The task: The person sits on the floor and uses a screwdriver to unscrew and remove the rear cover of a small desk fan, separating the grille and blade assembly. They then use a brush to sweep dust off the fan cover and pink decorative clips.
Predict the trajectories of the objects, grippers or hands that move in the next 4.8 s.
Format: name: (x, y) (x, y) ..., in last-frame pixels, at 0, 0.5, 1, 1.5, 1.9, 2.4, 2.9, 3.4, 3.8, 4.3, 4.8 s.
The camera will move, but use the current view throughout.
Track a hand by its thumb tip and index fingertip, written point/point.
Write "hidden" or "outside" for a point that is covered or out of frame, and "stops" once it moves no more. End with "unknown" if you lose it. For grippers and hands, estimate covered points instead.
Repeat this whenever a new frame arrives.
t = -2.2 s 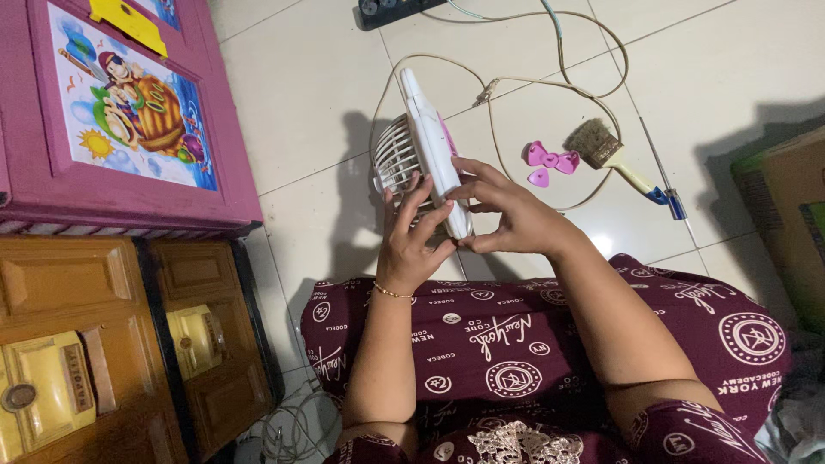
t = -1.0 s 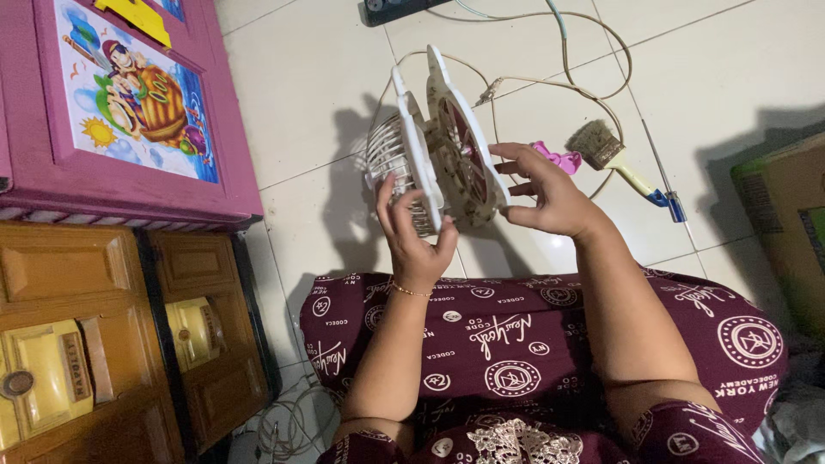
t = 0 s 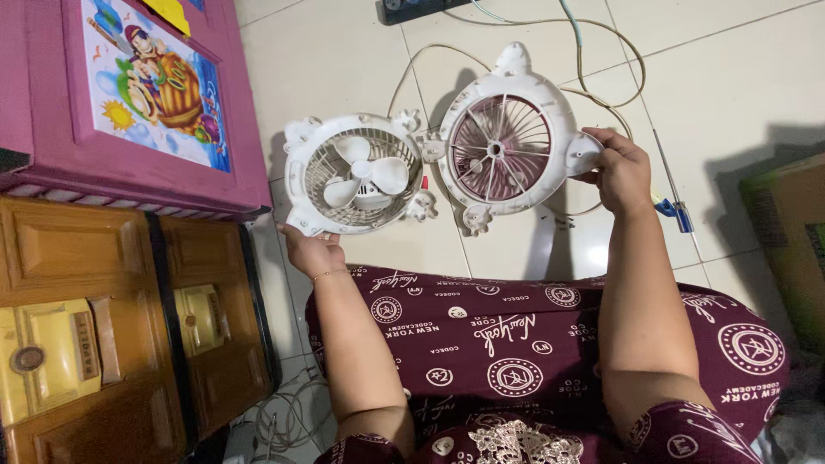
white fan body with blades: (360, 174) (358, 153) (361, 139) (356, 131) (350, 132) (344, 139) stops
white fan cover with pink grille: (503, 146) (543, 121) (578, 111) (567, 122) (514, 161) (491, 187) (455, 201) (448, 201) (468, 218) (448, 187) (442, 193)
pink plastic bow: (564, 164) (564, 164) (564, 164) (564, 164) (564, 164) (564, 164) (564, 164) (559, 167) (599, 144) (628, 153) (546, 194)
left hand: (278, 227)/(294, 216) (280, 206)/(300, 190) (300, 175)/(330, 163) (332, 175)/(336, 171) (325, 167)/(306, 178) (415, 186)/(427, 188) (401, 198)/(404, 204) (399, 196)/(392, 203) (415, 198)/(410, 205) (399, 181)/(390, 195) (475, 165)/(515, 160)
right hand: (597, 159)/(582, 133) (650, 147)/(637, 123) (699, 150)/(690, 122) (694, 141)/(690, 124) (628, 138)/(631, 123) (593, 128)/(589, 115) (578, 172)/(586, 172) (570, 159)/(577, 159) (608, 138)/(608, 149) (640, 154)/(636, 161) (557, 188)/(559, 190)

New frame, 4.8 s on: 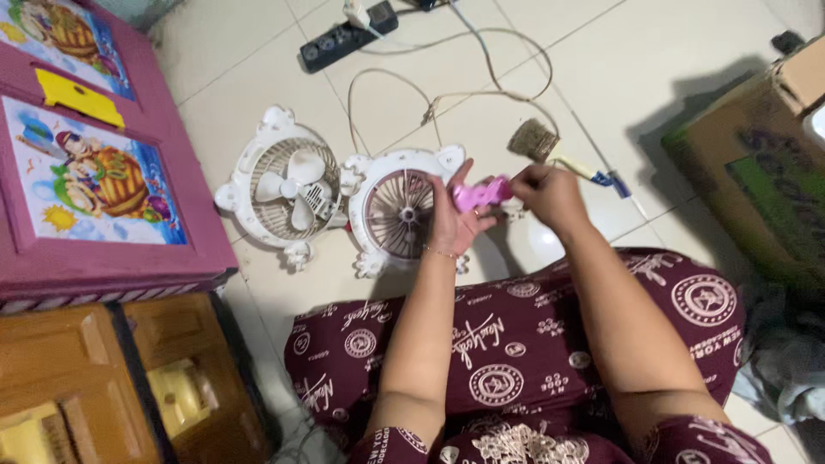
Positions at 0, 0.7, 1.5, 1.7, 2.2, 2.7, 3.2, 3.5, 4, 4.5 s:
pink plastic bow: (482, 193) (465, 194) (424, 197) (438, 188) (433, 194) (432, 186) (433, 194) (437, 181) stops
paintbrush with cream handle: (557, 156) (557, 150) (470, 193) (517, 152) (490, 179) (511, 178) (488, 185) (510, 174) (525, 173) (491, 190)
left hand: (429, 179)/(468, 166) (415, 184)/(457, 185) (392, 187)/(434, 164) (394, 188)/(438, 165) (393, 189)/(438, 161) (391, 191)/(434, 159) (401, 191)/(446, 161) (406, 191)/(431, 152) (406, 207)/(424, 150) (380, 204)/(422, 154)
right hand: (512, 183)/(514, 184) (576, 167)/(590, 157) (496, 224)/(502, 220) (528, 190)/(534, 191) (500, 206)/(513, 210) (523, 209)/(537, 217) (500, 219)/(512, 223) (525, 210)/(534, 221) (517, 220)/(528, 231) (499, 233)/(514, 241)

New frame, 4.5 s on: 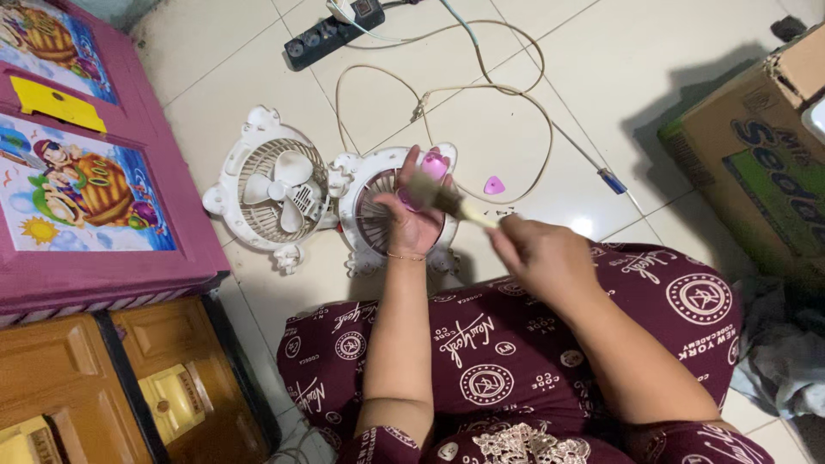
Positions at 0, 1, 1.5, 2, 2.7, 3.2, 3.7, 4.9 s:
pink plastic bow: (428, 174) (442, 182) (436, 181) (437, 191) (432, 183) (431, 184) (426, 196) (443, 205)
paintbrush with cream handle: (462, 209) (463, 221) (464, 224) (485, 181) (494, 162) (511, 160) (477, 194) (489, 154)
left hand: (373, 202)/(415, 149) (378, 188)/(438, 154) (382, 189)/(434, 150) (393, 185)/(440, 156) (376, 182)/(442, 161) (383, 190)/(438, 155) (385, 185)/(440, 156) (400, 186)/(440, 202)
right hand: (494, 229)/(510, 236) (497, 237)/(509, 243) (495, 242)/(508, 244) (509, 201)/(525, 211) (515, 189)/(526, 192) (528, 192)/(540, 203) (504, 216)/(520, 220) (507, 188)/(495, 196)

